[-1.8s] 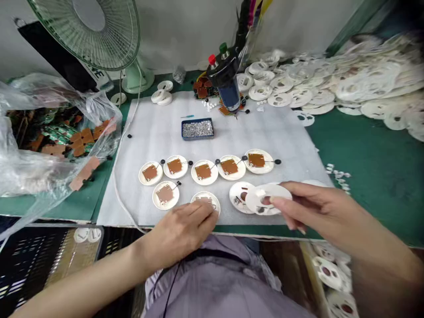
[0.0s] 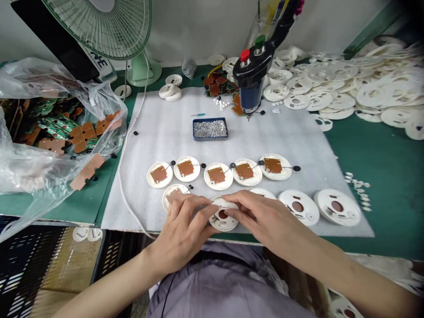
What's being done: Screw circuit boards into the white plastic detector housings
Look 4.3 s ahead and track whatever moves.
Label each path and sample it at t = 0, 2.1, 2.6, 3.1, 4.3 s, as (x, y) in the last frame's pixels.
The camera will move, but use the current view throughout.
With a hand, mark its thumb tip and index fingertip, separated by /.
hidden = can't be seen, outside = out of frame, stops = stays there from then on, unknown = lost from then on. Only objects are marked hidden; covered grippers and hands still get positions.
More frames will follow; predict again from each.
white housing with circuit board: (175, 196) (173, 205) (178, 210) (179, 206) (174, 215)
left hand: (215, 223)/(216, 206) (173, 208)/(169, 199) (184, 228)/(185, 212) (181, 214)/(186, 216) (173, 225)/(165, 196)

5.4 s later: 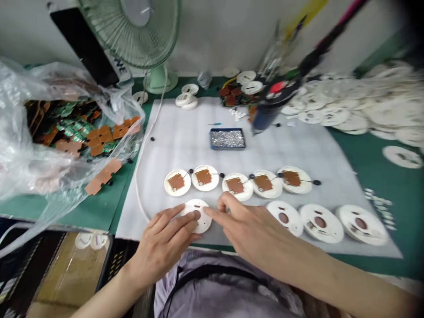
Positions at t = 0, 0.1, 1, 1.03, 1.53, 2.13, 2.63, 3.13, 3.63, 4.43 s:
white round cover plate: (402, 157) (402, 157) (413, 166) (413, 165) outside outside outside outside (401, 190) (329, 182)
white housing with circuit board: (295, 179) (295, 179) (314, 173) (315, 173) (317, 176) (318, 183) (309, 187) (309, 184) (312, 185) (314, 186)
left hand: (194, 233)/(198, 223) (195, 228)/(201, 217) (321, 181)/(341, 176) (322, 181)/(341, 177) (321, 184)/(343, 180) (332, 193)/(333, 186) (326, 184)/(325, 188) (316, 192)/(322, 197) (315, 197)/(330, 197) (310, 197)/(329, 166)
right hand: (228, 225)/(208, 217) (243, 233)/(216, 216) (385, 170)/(391, 162) (387, 171)/(394, 164) outside outside/(401, 211) outside/(399, 220) outside/(410, 230) (407, 186)/(378, 204) (341, 182)/(321, 168)

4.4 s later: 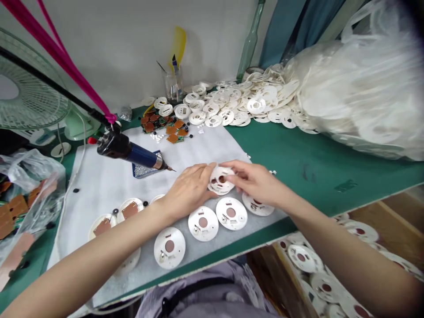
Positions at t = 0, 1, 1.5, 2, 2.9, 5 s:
white round cover plate: hidden hidden hidden hidden (262, 138) (237, 178)
white housing with circuit board: hidden hidden (188, 195) (191, 178) (191, 185) (194, 191)
left hand: (217, 196)/(217, 166) (218, 195)/(221, 187) (192, 202)/(195, 187) (189, 185)/(196, 171) (193, 189)/(197, 180) (194, 205)/(203, 201)
right hand: (227, 176)/(222, 166) (230, 178)/(223, 175) unknown

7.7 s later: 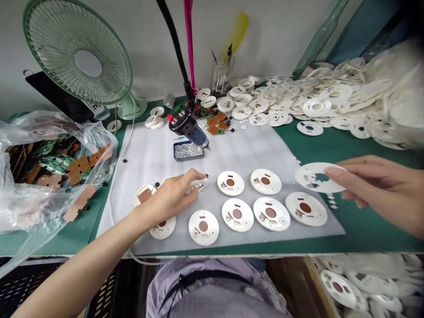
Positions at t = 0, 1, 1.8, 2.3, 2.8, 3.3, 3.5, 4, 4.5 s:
white round cover plate: hidden (303, 181) (289, 187) (301, 195) (280, 199) (231, 203) (225, 205) (231, 204) (233, 201)
white housing with circuit board: (197, 183) (200, 185) (201, 186) (204, 195) (201, 194) stops
left hand: (196, 189)/(204, 178) (201, 192)/(204, 182) (200, 191)/(204, 182) (213, 184)/(210, 183) (198, 206)/(209, 202) (197, 210)/(210, 201) stops

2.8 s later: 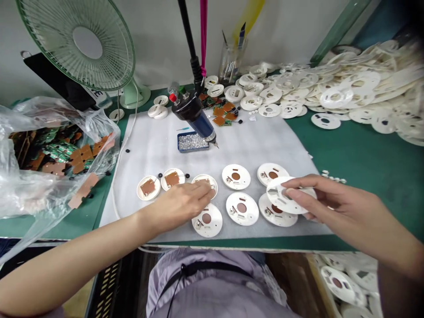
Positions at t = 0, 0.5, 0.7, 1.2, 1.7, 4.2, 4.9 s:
white round cover plate: (290, 194) (238, 196) (231, 198) (238, 197) (239, 194) (203, 188) (203, 188)
white round cover plate: (326, 121) (326, 121) (326, 121) (326, 121) (326, 121) hidden (265, 169)
left hand: (202, 198)/(213, 194) (200, 202)/(214, 194) (199, 204)/(212, 194) (202, 207)/(213, 192) (201, 205)/(210, 193) (174, 180)/(180, 168) (176, 184)/(182, 176)
right hand: (289, 195)/(286, 189) (233, 195)/(238, 195) (230, 197)/(235, 195) (235, 196)/(239, 195) (235, 193)/(239, 193) unknown

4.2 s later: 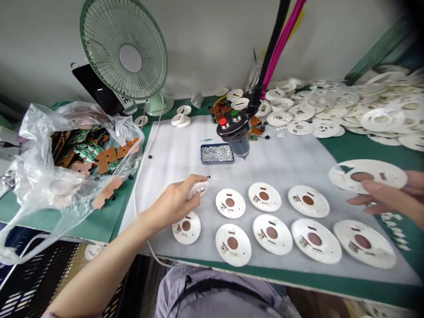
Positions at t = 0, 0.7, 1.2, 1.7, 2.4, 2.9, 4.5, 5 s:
white round cover plate: hidden (302, 194) (293, 208) (278, 204) (199, 196) stops
white housing with circuit board: (197, 188) (198, 189) (200, 196) (199, 194) (200, 200) (201, 201) hidden hidden
left hand: (198, 194)/(205, 181) (200, 198)/(207, 190) (208, 195)/(209, 198) (190, 211)/(208, 204) (202, 211)/(198, 178) (202, 212)/(197, 180) (165, 197)/(168, 183) (164, 193)/(163, 180)

